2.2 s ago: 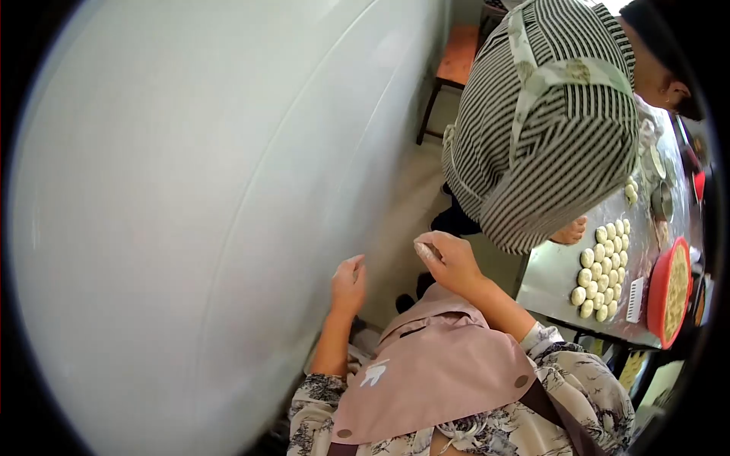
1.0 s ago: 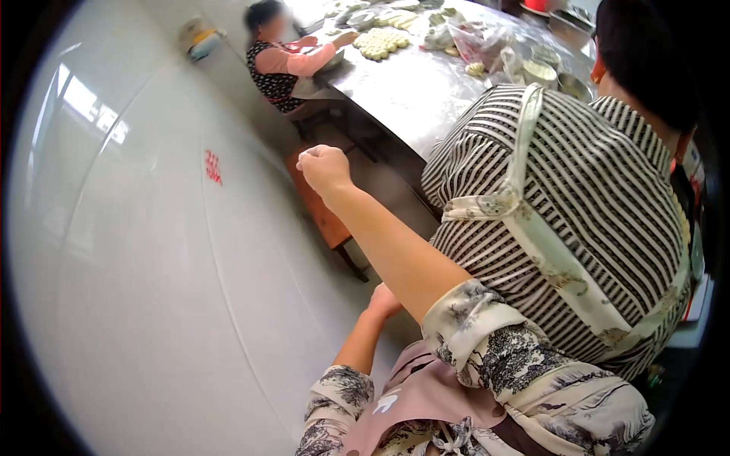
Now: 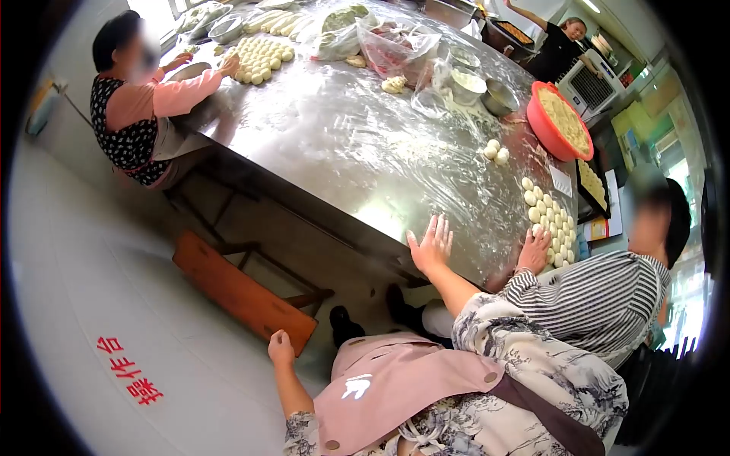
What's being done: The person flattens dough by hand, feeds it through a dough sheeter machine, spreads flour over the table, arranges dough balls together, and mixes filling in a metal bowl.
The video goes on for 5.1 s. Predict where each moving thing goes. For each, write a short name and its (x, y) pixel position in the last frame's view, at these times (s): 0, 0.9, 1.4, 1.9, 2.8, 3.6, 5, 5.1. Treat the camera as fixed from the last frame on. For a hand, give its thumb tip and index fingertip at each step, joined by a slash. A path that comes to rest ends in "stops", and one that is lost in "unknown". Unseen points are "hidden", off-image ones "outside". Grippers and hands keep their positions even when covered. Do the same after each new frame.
left hand: (284, 331)/(281, 330) (313, 190)/(309, 185) (307, 154)/(307, 151) (287, 122)/(289, 111) (290, 123)/(291, 109) (280, 118)/(278, 101) (241, 60)/(229, 55) (242, 60)/(232, 54)
right hand: (410, 235)/(438, 215) (401, 133)/(422, 124) (357, 183)/(353, 156) (392, 149)/(426, 145) (427, 118)/(453, 125) (358, 112)/(377, 103) (254, 55)/(262, 48) (254, 55)/(262, 49)

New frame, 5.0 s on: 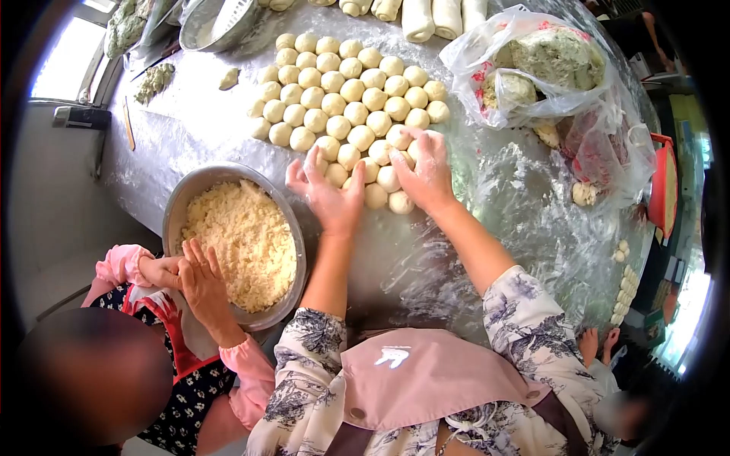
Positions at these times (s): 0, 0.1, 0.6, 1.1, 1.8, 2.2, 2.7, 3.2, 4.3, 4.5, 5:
first bunch of dough balls: (371, 169) (371, 169) (380, 205) (384, 205) (478, 293) (571, 311) (602, 294) stops
round dough ball: hidden hidden (360, 146) (360, 146) (360, 146) (360, 146) hidden hidden (362, 166) (374, 174) (374, 153)
round dough ball: (438, 112) (438, 112) (438, 112) (438, 112) (438, 112) hidden hidden hidden (445, 119) (449, 134) (444, 128)
left hand: (361, 165)/(315, 148) (358, 158)/(320, 138) (371, 199)/(342, 179) (376, 243)/(363, 169) (477, 312)/(492, 269) (569, 310)/(590, 299) (595, 295)/(617, 274) (549, 297)/(557, 264) (375, 158)/(362, 154) (355, 150)/(379, 153) (390, 147)/(372, 132)
right hand: (395, 154)/(407, 129) (391, 149)/(402, 124) (389, 194)/(403, 165) (425, 232)/(384, 175) (491, 295)/(495, 273) (564, 326)/(585, 306) (594, 314)/(614, 298) (596, 308)/(617, 297) (440, 128)/(451, 109) (444, 140)/(451, 118) (436, 137)/(449, 112)

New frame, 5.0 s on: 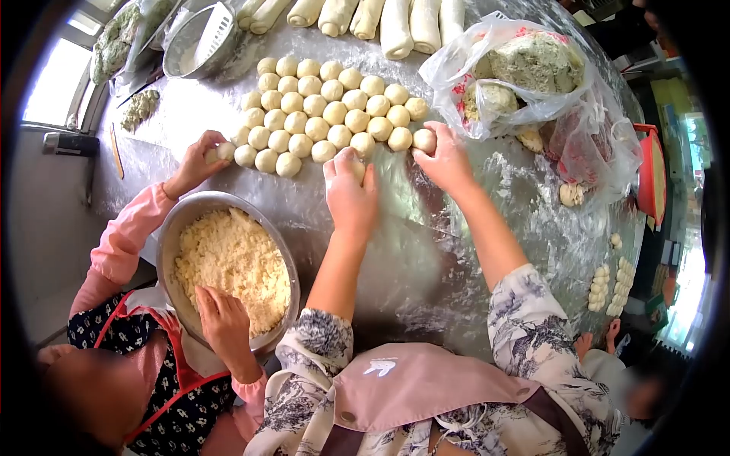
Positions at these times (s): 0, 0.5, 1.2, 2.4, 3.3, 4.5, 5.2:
second bunch of dough balls: (378, 120) (378, 120) (372, 128) (420, 232) (589, 265) (594, 242) (594, 242)
third bunch of dough balls: (299, 135) (299, 135) (299, 135) (299, 135) (299, 135) (299, 135) (305, 99)
left hand: (371, 165)/(351, 151) (376, 162)/(319, 135) (384, 161)/(338, 122) (419, 252)/(399, 213) (592, 271)/(599, 252) (468, 162)/(439, 139) (323, 113)/(274, 116)
right hand: (417, 150)/(429, 124) (407, 159)/(401, 86) (398, 162)/(386, 100) (433, 262)/(437, 209) (586, 278)/(607, 264) (553, 198)/(571, 161) (346, 95)/(320, 54)

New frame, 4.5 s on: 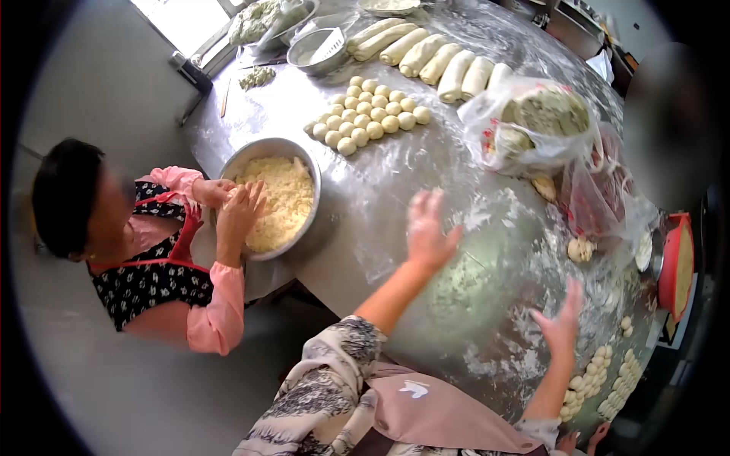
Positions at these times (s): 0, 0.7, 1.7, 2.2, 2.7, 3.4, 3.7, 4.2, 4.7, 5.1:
third bunch of dough balls: (367, 129) (361, 124) (378, 142) (389, 156) (476, 283) (542, 389) (541, 384) (540, 377) (542, 378) (592, 304)
left hand: (458, 228)/(435, 190) (370, 141)/(335, 124) (370, 154)/(356, 131) (375, 163)/(360, 137) (477, 293)/(488, 262) (555, 402)/(575, 394) (552, 397)/(582, 381) (569, 377)/(591, 367) (560, 389)/(587, 360) (529, 327)/(543, 289)
right hand: (539, 314)/(573, 278) (395, 139)/(391, 100) (382, 151)/(382, 113) (389, 162)/(388, 132) (488, 302)/(509, 282) (547, 416)/(565, 414) (548, 423)/(573, 422) (547, 422)/(572, 422) (547, 424)/(565, 430) (560, 398)/(581, 394)

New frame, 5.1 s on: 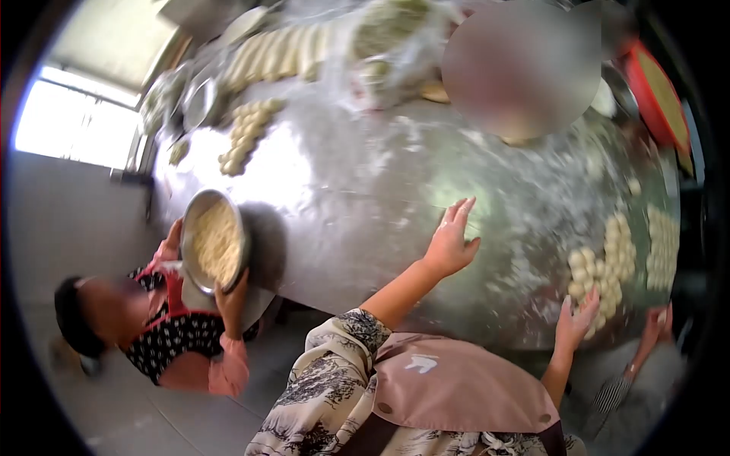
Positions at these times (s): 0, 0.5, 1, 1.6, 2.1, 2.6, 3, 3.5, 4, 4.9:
fourth bunch of dough balls: (246, 132) (246, 132) (247, 131) (255, 140) (355, 180) (512, 145) (559, 94) (568, 94) stops
round dough ball: hidden hidden hidden hidden hidden (503, 177) (503, 177) (503, 177) (503, 177) (516, 126)
left hand: (474, 239)/(465, 194) (243, 162)/(217, 140) (245, 171)/(224, 143) (246, 164)/(232, 139) (343, 200)/(330, 157) (514, 162)/(510, 115) (576, 114)/(553, 72) (596, 117)/(567, 85) (562, 126)/(559, 100) (571, 96)/(573, 97)
right hand: (571, 299)/(595, 285) (288, 144)/(271, 103) (267, 128)/(238, 106) (265, 139)/(240, 127) (373, 183)/(354, 149) (536, 161)/(531, 125) (585, 103)/(571, 74) (591, 79)/(578, 62) (592, 79)/(592, 69) (619, 158)/(624, 146)

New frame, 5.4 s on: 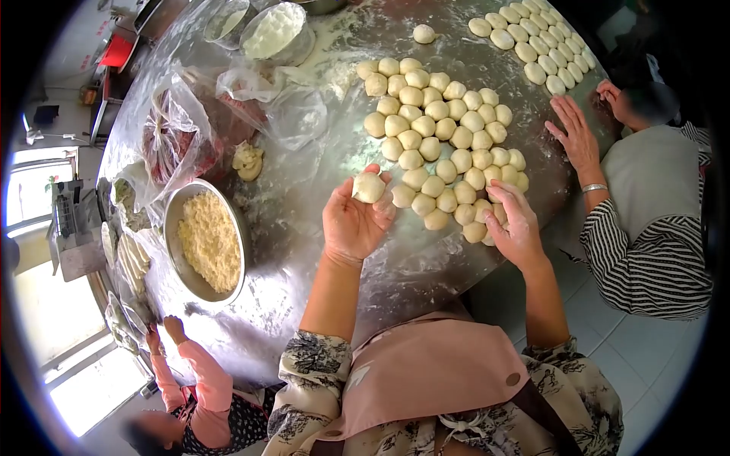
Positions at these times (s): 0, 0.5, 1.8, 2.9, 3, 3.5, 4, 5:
round dough ball: (367, 187) (381, 174) (427, 171) (392, 229) (401, 231) (390, 215) (401, 213) hidden
left hand: (347, 176)/(373, 166) (390, 181)/(371, 159) (304, 304)/(300, 292) (310, 300)/(311, 286) (317, 297)/(318, 282) (342, 277)/(339, 261) (390, 233)/(374, 211) (357, 232)/(334, 217)
right hand: (489, 214)/(492, 190) (483, 217)/(485, 193) (387, 212)/(396, 197) (314, 267)/(310, 264) (335, 255)/(332, 254) (351, 228)/(340, 229) (400, 231)/(399, 218) (400, 254)/(401, 246)

